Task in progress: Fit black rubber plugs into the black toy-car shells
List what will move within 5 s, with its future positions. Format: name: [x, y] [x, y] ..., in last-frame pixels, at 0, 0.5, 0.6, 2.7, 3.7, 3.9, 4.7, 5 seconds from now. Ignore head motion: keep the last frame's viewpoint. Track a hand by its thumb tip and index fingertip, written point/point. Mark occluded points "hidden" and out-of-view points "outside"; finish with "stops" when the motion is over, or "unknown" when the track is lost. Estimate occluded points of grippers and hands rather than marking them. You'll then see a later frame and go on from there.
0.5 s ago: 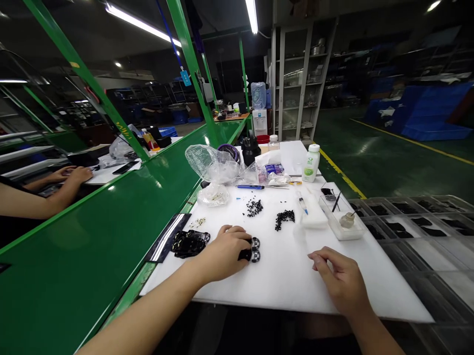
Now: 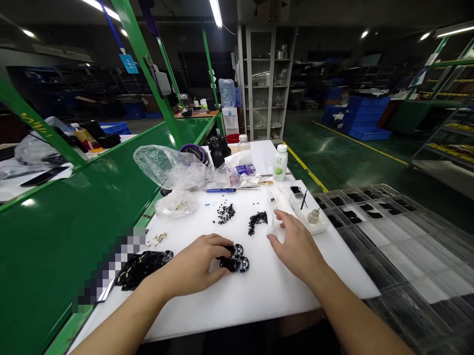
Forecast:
small white squeeze bottle: [277, 230] [249, 215] [255, 219] [260, 224] [259, 223] [259, 223] [262, 227] [258, 228]
left hand: [226, 270]/[234, 259] [228, 251]/[237, 256] [228, 251]/[236, 255] unknown
right hand: [272, 234]/[274, 212] [246, 209]/[242, 198] [250, 208]/[246, 198] [241, 222]/[246, 230] [242, 223]/[247, 231] [242, 222]/[247, 230] [245, 225]/[252, 237] [241, 229]/[248, 240]

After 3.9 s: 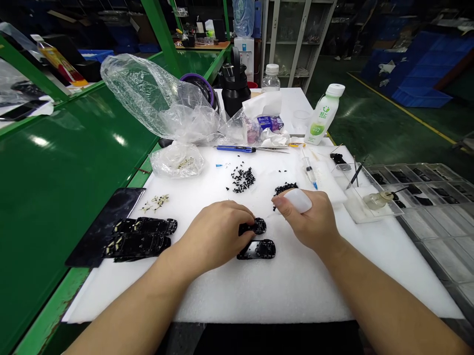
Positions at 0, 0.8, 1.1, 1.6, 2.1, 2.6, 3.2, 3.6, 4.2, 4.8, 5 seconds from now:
black toy-car shell: [252, 227] [252, 226] [252, 227] [252, 227] [253, 227] [253, 227] [253, 227] [251, 223] [248, 223] [230, 205] [239, 209]
small white squeeze bottle: [297, 201] [308, 210] [300, 211] [296, 210] [296, 209] [298, 209] [297, 210] [328, 172] [307, 172] [276, 175] [278, 171]
left hand: [252, 231]/[256, 229] [253, 231]/[255, 231] [252, 231]/[256, 230] [252, 231]/[256, 229] [253, 231]/[256, 230] [253, 231]/[256, 229] [253, 231]/[256, 229] [250, 226]/[253, 214] [247, 225]/[255, 217] [238, 197]/[234, 191] [244, 204]/[238, 200]
right hand: [274, 198]/[277, 208] [283, 206]/[289, 222] [275, 211]/[282, 225] [271, 210]/[281, 225] [273, 209]/[280, 223] [273, 209]/[280, 223] [273, 209]/[280, 223] [329, 167]/[315, 161] [303, 176]/[304, 164] [285, 178]/[276, 169] [293, 176]/[285, 157]

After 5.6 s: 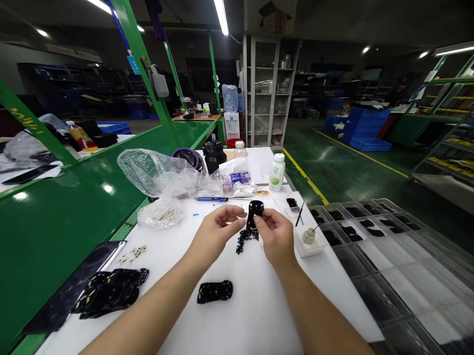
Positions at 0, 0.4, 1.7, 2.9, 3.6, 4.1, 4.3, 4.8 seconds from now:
black toy-car shell: [255, 216] [262, 213] [246, 228] [241, 234] [240, 237] [239, 240] stops
left hand: [244, 221]/[244, 216] [236, 239]/[241, 244] [225, 229]/[220, 230] [219, 236]/[218, 235] [224, 239]/[221, 234] [226, 241]/[224, 236] [226, 243]/[224, 238] [226, 245]/[226, 240]
right hand: [255, 217]/[252, 215] [261, 215]/[259, 215] [246, 226]/[241, 227] [240, 230]/[242, 222] [240, 233]/[239, 223] [237, 236]/[236, 226] [237, 237]/[234, 227] [236, 239]/[232, 230]

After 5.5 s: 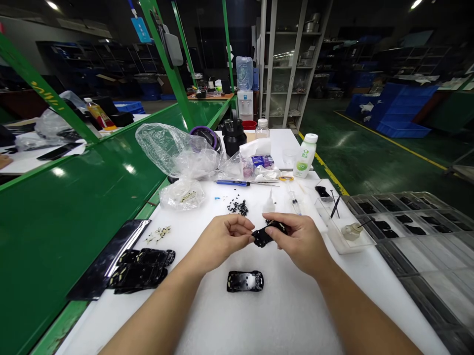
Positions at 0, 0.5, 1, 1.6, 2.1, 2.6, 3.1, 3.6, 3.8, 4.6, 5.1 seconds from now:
thin dark applicator stick: [366, 223] [366, 223] [366, 223] [366, 223] [366, 223] [366, 223] [366, 223] [356, 222] [393, 199] [275, 229] [273, 233]
left hand: [256, 237]/[254, 231] [257, 238]/[254, 230] [257, 234]/[254, 225] [256, 225]/[253, 222] [256, 226]/[251, 224] [257, 227]/[248, 226] [255, 228]/[248, 223] [257, 234]/[252, 228] stops
right hand: [268, 230]/[261, 218] [267, 226]/[263, 215] [268, 224]/[265, 212] [269, 219]/[268, 208] [269, 221]/[267, 209] [272, 220]/[267, 209] [412, 216]/[398, 203] [362, 215]/[361, 216] [405, 194]/[403, 192] [289, 242]/[287, 237] [286, 240]/[282, 237]

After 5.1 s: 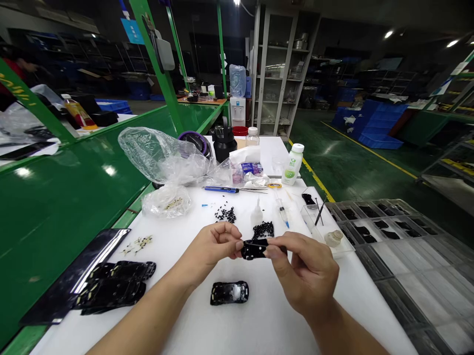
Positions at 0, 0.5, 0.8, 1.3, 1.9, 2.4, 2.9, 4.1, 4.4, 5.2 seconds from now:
black toy-car shell: [259, 248] [259, 248] [259, 247] [251, 239] [258, 238] [274, 220] [273, 219] [271, 221] [270, 224] [265, 227]
thin dark applicator stick: [258, 245] [395, 238] [356, 228] [341, 229] stops
left hand: [247, 244]/[240, 240] [245, 241]/[238, 238] [244, 243]/[237, 238] [236, 238]/[230, 233] [237, 232]/[231, 226] [247, 238]/[253, 241] [245, 236]/[249, 241] [238, 224]/[237, 229] [236, 218]/[238, 218] [240, 219]/[242, 224]
right hand: [270, 251]/[267, 249] [408, 228]/[406, 227] [362, 220]/[361, 218] [254, 247]/[252, 222] [259, 247]/[257, 226] [273, 228]/[275, 210] [271, 228]/[273, 210] [268, 230]/[272, 212] [267, 232]/[270, 213] [263, 238]/[267, 217]

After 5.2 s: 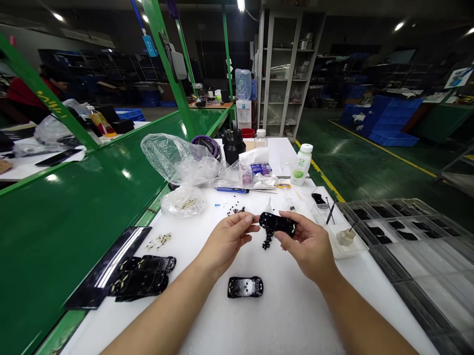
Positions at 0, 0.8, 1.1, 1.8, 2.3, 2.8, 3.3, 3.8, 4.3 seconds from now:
black toy-car shell: [278, 224] [286, 215] [286, 216] [284, 217] [284, 218] [283, 220] [277, 225] stops
left hand: [253, 216]/[255, 220] [228, 217]/[232, 220] [221, 224]/[224, 229] [216, 224]/[221, 226] [225, 227]/[229, 231] [253, 229]/[251, 224] [256, 221]/[257, 224] [258, 222]/[259, 229] [258, 222]/[259, 231]
right hand: [276, 234]/[279, 214] [284, 224]/[287, 207] [283, 224]/[287, 207] [282, 226]/[286, 208] [282, 226]/[285, 208] [281, 227]/[284, 210] [277, 234]/[278, 216] stops

